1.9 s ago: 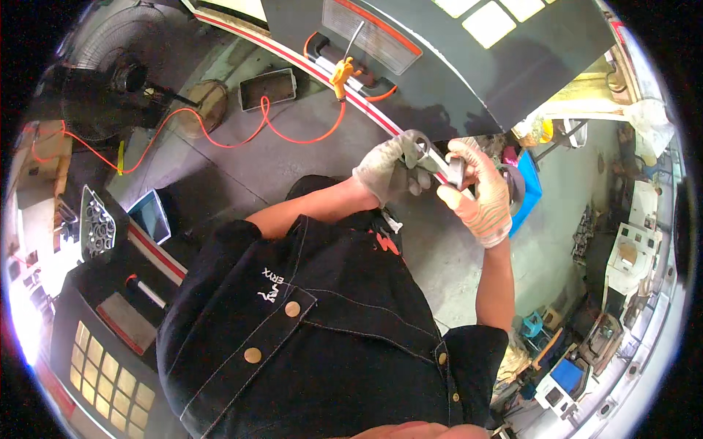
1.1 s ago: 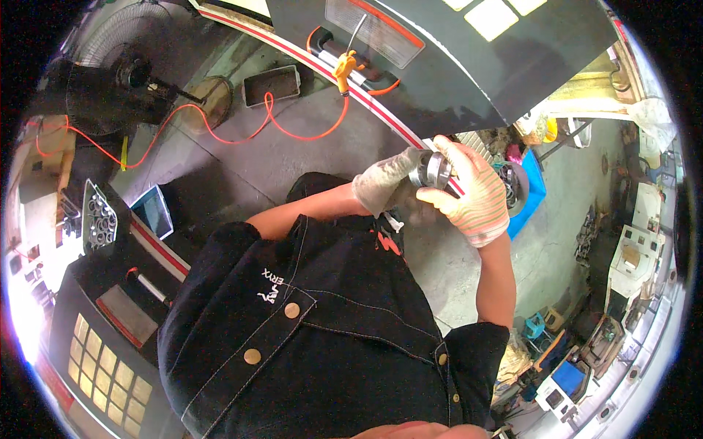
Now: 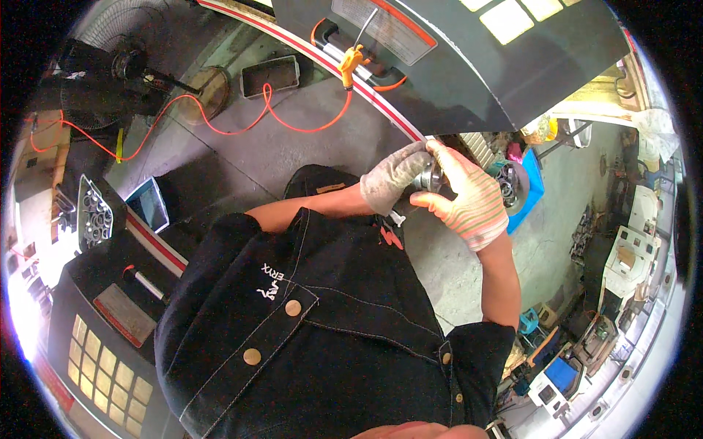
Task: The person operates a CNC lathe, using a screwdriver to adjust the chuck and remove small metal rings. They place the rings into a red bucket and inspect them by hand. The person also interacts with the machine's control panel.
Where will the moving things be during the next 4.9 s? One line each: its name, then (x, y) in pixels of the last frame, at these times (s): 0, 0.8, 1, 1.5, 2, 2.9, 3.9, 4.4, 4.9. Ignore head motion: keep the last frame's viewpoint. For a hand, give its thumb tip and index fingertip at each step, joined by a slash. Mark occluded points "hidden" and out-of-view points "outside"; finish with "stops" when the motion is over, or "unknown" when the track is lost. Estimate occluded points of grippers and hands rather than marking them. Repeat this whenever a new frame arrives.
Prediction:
shiny threaded metal ring: (424, 178) (418, 185) (420, 184) (426, 160) (426, 172) (423, 190) (412, 185) (404, 176) (411, 166)
dark steel ring: (435, 178) (429, 187) (430, 186) (434, 166) (430, 180) (425, 200) (420, 190) (413, 180) (421, 169)
left hand: (424, 154)/(444, 154) (424, 167)/(436, 162) (422, 165)/(439, 163) (430, 171)/(436, 150) (427, 180)/(422, 168) (422, 212)/(419, 188) (423, 169)/(428, 172) (410, 151)/(425, 162) (410, 144)/(429, 149)
right hand: (418, 201)/(436, 143) (406, 212)/(428, 149) (411, 205)/(432, 149) (449, 191)/(465, 154) (436, 178)/(444, 155) (423, 216)/(441, 176) (408, 201)/(430, 161) (404, 191)/(420, 151) (404, 173)/(427, 164)

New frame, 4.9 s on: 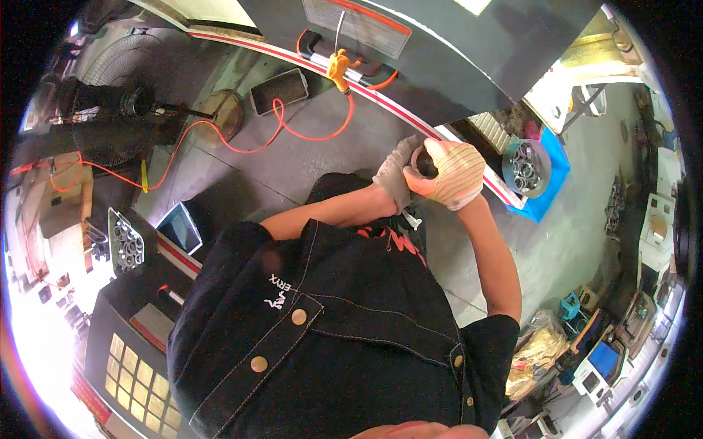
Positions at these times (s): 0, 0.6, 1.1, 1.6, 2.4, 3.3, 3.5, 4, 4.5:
shiny threaded metal ring: (417, 160) (458, 167) (518, 192) (540, 177) (515, 195) (491, 197) (489, 204) (483, 214) (490, 207)
dark steel ring: (425, 162) (466, 168) (527, 196) (547, 181) (530, 204) (504, 205) (504, 213) (501, 223) (500, 212)
left hand: (413, 138)/(434, 140) (463, 185)/(465, 147) (516, 202)/(524, 180) (548, 183)/(540, 164) (517, 167)/(525, 186) (499, 203)/(509, 181) (499, 216)/(505, 190) (495, 200)/(495, 214) (492, 202)/(495, 205)
right hand: (408, 169)/(430, 156) (473, 164)/(465, 149) (537, 197)/(530, 178) (545, 189)/(547, 175) (510, 205)/(536, 187) (492, 207)/(513, 188) (489, 215)/(511, 194) (484, 231)/(509, 206) (484, 215)/(501, 195)

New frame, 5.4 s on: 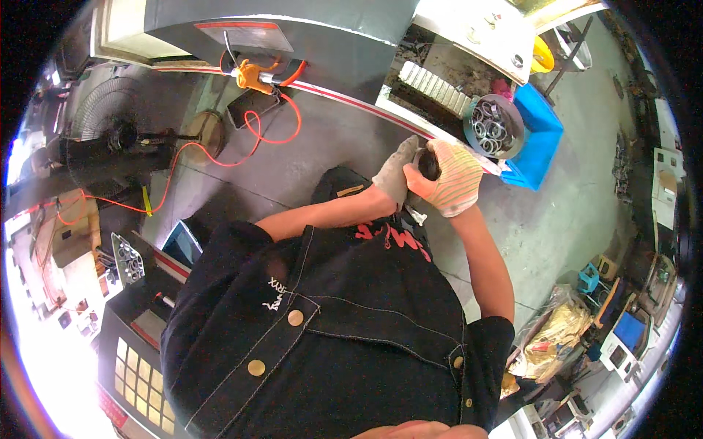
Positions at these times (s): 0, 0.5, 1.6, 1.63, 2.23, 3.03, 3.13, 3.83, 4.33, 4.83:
shiny threaded metal ring: (420, 162) (414, 161) (412, 185) (412, 183) (415, 181) (403, 168) (403, 168) (403, 176) (396, 194) (401, 183)
dark steel ring: (428, 165) (422, 165) (421, 187) (421, 185) (425, 184) (412, 172) (412, 173) (415, 180) (411, 198) (410, 188)
left hand: (411, 138)/(433, 144) (407, 142)/(430, 138) (421, 171)/(431, 180) (420, 165)/(431, 173) (427, 170)/(439, 171) (392, 142)/(419, 148) (396, 145)/(419, 150) (400, 157)/(418, 169) (404, 179)/(411, 193) (397, 163)/(415, 164)
right hand: (411, 166)/(432, 145) (402, 171)/(424, 138) (405, 202)/(423, 166) (405, 199)/(423, 160) (407, 200)/(428, 161) (394, 177)/(420, 166) (395, 182)/(418, 164) (396, 188)/(419, 174) (398, 210)/(414, 183) (393, 194)/(414, 163)

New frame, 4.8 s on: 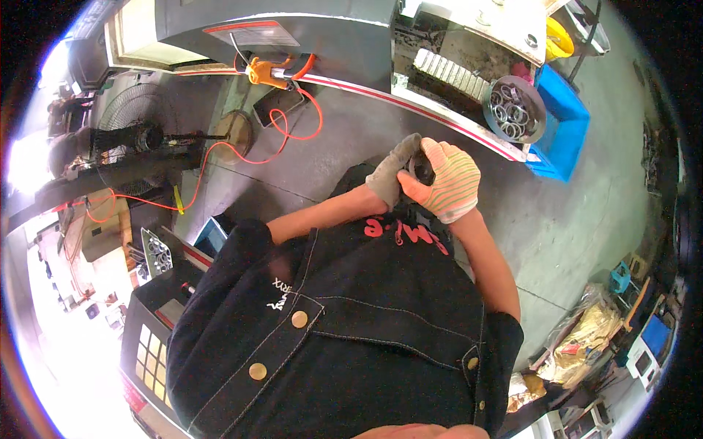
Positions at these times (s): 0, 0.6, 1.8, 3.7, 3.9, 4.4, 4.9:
shiny threaded metal ring: (415, 167) (418, 178) (434, 148) (473, 130) (466, 134) (420, 120) (466, 158)
dark steel ring: (423, 170) (427, 180) (477, 170) (461, 166) (463, 176) (449, 175) (480, 159)
left hand: (409, 147)/(428, 147) (421, 156)/(437, 163) (450, 158)/(449, 148) (466, 140)/(486, 112) (471, 158)/(492, 122) (430, 121)/(436, 118) (462, 160)/(471, 150)
right hand: (406, 177)/(425, 144) (413, 190)/(427, 157) (492, 165)/(481, 145) (473, 143)/(463, 140) (481, 149)/(457, 145) (467, 178)/(448, 151) (462, 176)/(486, 138)

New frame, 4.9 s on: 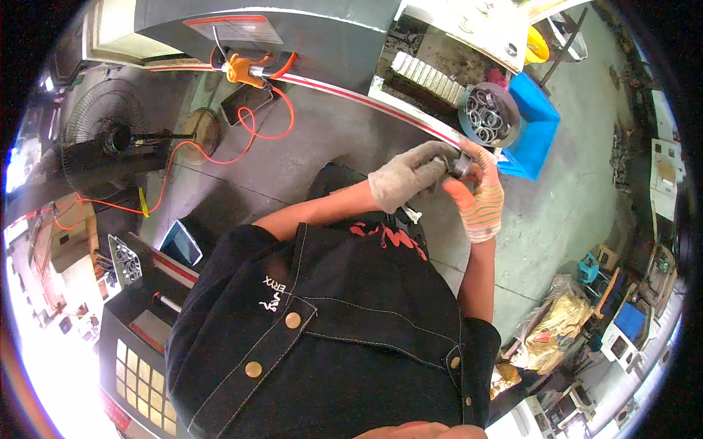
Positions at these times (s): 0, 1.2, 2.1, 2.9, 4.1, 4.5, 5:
shiny threaded metal ring: (447, 165) (423, 165) (429, 173) (433, 178) (457, 175) stops
dark steel ring: (462, 167) (465, 165) (436, 177) (439, 180) (452, 171) (444, 167) (445, 171)
left hand: (444, 167)/(451, 156) (432, 157)/(447, 156) (421, 140)/(440, 157) (431, 147)/(442, 162) (460, 183)/(460, 152) (452, 184)/(450, 147) (451, 191)/(445, 143)
right hand: (445, 183)/(468, 146) (447, 185)/(475, 146) (419, 204)/(444, 146) (428, 202)/(446, 154) (444, 203)/(451, 138) (435, 199)/(446, 135) (433, 202)/(445, 141)

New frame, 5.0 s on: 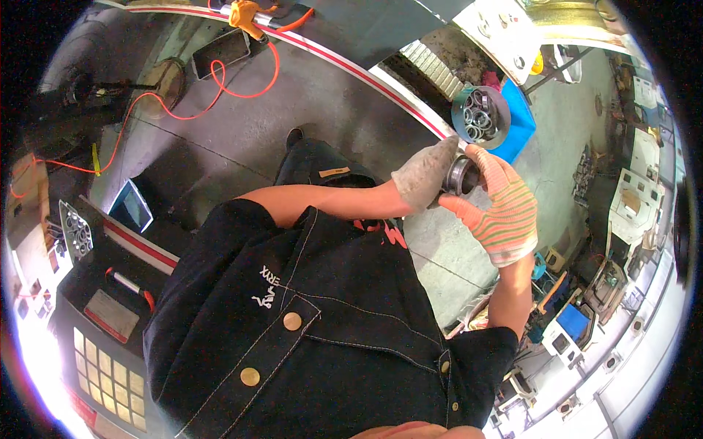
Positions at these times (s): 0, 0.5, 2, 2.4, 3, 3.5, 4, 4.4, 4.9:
shiny threaded metal ring: (456, 175) (452, 177) (442, 179) (443, 179) (463, 173) (449, 187) (432, 179) (428, 168) (412, 150)
dark steel ring: (466, 177) (462, 180) (453, 181) (452, 183) (473, 180) (459, 194) (439, 184) (441, 175) (425, 158)
left hand: (452, 189)/(454, 141) (455, 201)/(453, 151) (447, 169)/(450, 154) (448, 164)/(449, 158) (467, 210)/(477, 152) (453, 229)/(473, 168) (443, 177)/(448, 170) (430, 146)/(442, 155) (409, 127)/(426, 134)
right hand: (448, 204)/(472, 148) (444, 208)/(470, 152) (433, 208)/(460, 150) (431, 208)/(457, 153) (457, 201)/(485, 172) (445, 218)/(476, 175) (420, 182)/(445, 159) (422, 172)/(442, 156) (409, 157)/(432, 139)

